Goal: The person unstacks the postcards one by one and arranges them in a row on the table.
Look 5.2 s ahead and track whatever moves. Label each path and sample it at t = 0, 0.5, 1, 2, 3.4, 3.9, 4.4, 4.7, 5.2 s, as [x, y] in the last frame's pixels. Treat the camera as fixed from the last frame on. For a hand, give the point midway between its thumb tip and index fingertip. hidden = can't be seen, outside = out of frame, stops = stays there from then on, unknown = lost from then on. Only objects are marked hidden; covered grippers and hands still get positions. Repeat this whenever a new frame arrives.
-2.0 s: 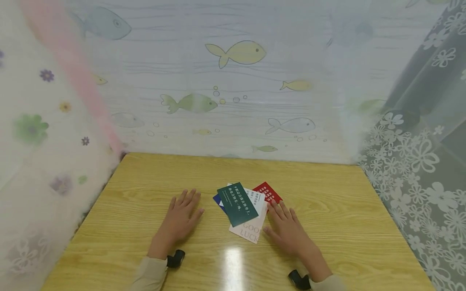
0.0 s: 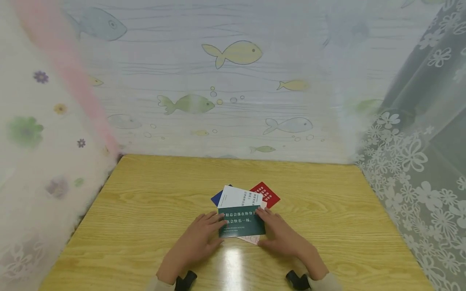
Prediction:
dark green postcard: [242, 221] [241, 221] [241, 222] [240, 224] [240, 226] [241, 225] [242, 220] [239, 218] [235, 209]
left hand: [224, 232] [220, 223] [220, 221] [219, 225] [218, 228] [219, 227] [219, 221] [217, 218] [213, 209]
right hand: [255, 226] [259, 220] [258, 219] [257, 222] [257, 224] [259, 224] [261, 219] [258, 217] [254, 209]

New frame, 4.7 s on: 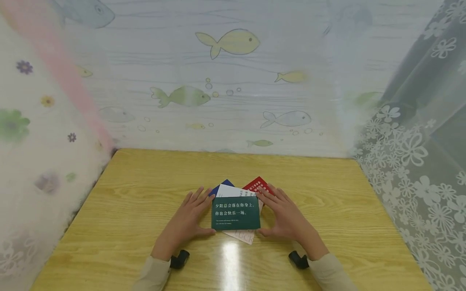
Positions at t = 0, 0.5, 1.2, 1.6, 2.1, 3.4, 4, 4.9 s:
dark green postcard: [236, 213] [232, 204] [226, 186] [226, 180] [226, 172] stops
left hand: [213, 213] [210, 204] [206, 186] [207, 180] [208, 172] [208, 168] [207, 167] [208, 173]
right hand: [255, 212] [250, 204] [243, 186] [242, 180] [240, 173] [242, 169] [241, 169] [242, 179]

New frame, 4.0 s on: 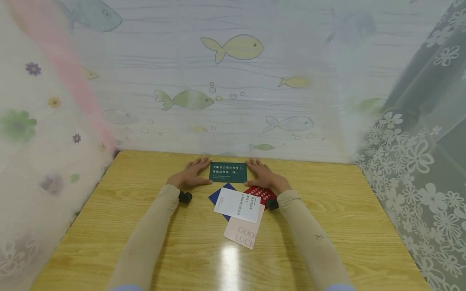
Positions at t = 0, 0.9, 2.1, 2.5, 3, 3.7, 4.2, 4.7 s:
white postcard: [237, 205] [237, 205] [236, 215] [233, 230] [230, 235] [230, 229] [230, 220] [234, 216]
red postcard: [261, 195] [261, 195] [254, 195] [250, 205] [249, 209] [253, 203] stops
blue postcard: [217, 196] [217, 196] [222, 199] [217, 211] [215, 215] stops
left hand: [209, 170] [210, 176] [222, 207] [219, 220] [216, 225] [213, 227] [215, 222] [216, 218]
right hand: [243, 172] [244, 183] [251, 210] [248, 222] [247, 227] [250, 227] [251, 222] [255, 220]

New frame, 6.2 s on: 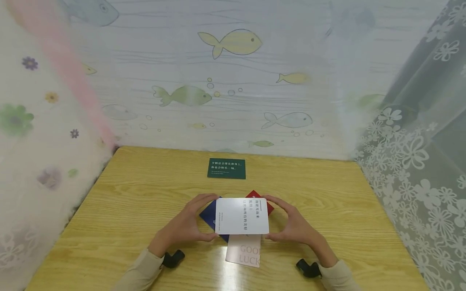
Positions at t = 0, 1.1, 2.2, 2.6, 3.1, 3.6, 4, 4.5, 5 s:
white postcard: [242, 216] [255, 203] [260, 189] [262, 184] [264, 176] [265, 171] stops
left hand: [217, 216] [232, 204] [239, 188] [242, 183] [244, 176] [246, 170] stops
right hand: [261, 216] [272, 205] [276, 191] [278, 185] [279, 178] [279, 173] stops

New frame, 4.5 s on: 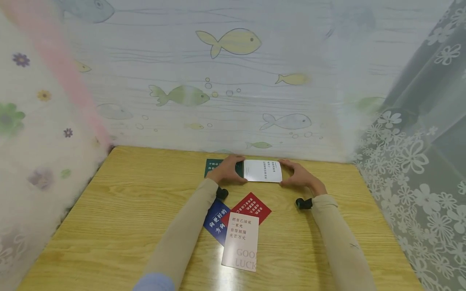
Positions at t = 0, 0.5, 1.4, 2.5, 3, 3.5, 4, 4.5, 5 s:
pink GOOD LUCK postcard: [240, 240] [240, 240] [240, 240] [240, 240] [240, 240] [241, 240] [229, 243] [224, 249] [224, 249]

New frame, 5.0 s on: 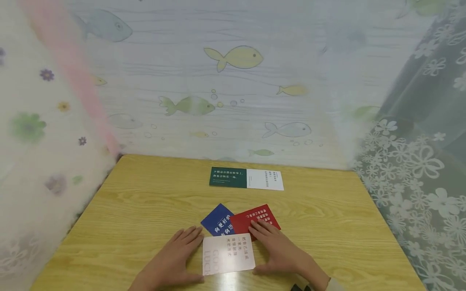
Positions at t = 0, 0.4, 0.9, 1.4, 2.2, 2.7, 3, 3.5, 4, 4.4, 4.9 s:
pink GOOD LUCK postcard: [229, 254] [224, 243] [225, 244] [226, 249] [238, 241] [250, 238] [257, 235] [270, 232] [281, 224] [291, 211] [300, 196]
left hand: [204, 255] [201, 242] [203, 245] [206, 248] [214, 241] [223, 236] [229, 232] [243, 228] [257, 218] [269, 206] [279, 191]
right hand: [247, 249] [239, 238] [240, 240] [240, 243] [256, 239] [270, 237] [277, 235] [290, 231] [300, 224] [308, 214] [316, 199]

